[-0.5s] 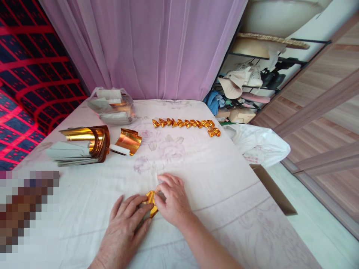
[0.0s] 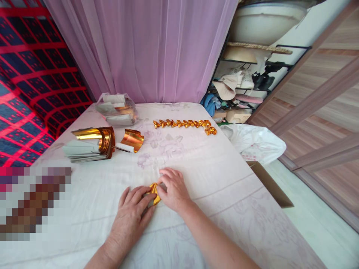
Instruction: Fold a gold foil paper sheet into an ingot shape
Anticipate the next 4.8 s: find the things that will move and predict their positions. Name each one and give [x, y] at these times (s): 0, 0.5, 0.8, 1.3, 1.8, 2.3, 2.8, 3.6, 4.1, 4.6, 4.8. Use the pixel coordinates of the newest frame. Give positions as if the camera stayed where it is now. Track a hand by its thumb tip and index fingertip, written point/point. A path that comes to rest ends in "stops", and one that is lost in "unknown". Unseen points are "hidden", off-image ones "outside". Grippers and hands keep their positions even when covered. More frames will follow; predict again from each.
left hand: [151, 205]/[156, 195] [151, 204]/[154, 191] [150, 204]/[151, 191] [148, 195]/[152, 192] [148, 195]/[152, 193] [148, 197]/[152, 193] [148, 196]/[152, 193] [156, 206]/[151, 199] [153, 201]/[152, 194] stops
right hand: [159, 186]/[157, 185] [159, 186]/[156, 184] [159, 186]/[156, 184] [159, 186]/[157, 184] [159, 186]/[156, 182] [159, 186]/[155, 184] [159, 187]/[155, 184] [160, 186]/[155, 183] [160, 186]/[156, 181] [163, 191]/[159, 194] [165, 200]/[156, 199]

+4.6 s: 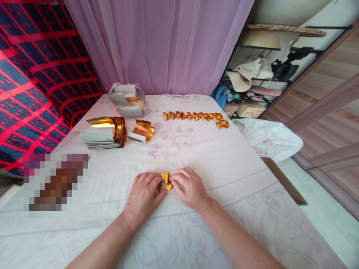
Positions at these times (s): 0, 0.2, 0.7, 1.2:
left hand: [165, 188]/[164, 183] [165, 187]/[164, 183] [164, 189]/[161, 188] [158, 192]/[163, 184]
right hand: [175, 180]/[171, 182] [177, 188]/[168, 187] [170, 190]/[167, 189] [171, 189]/[166, 187]

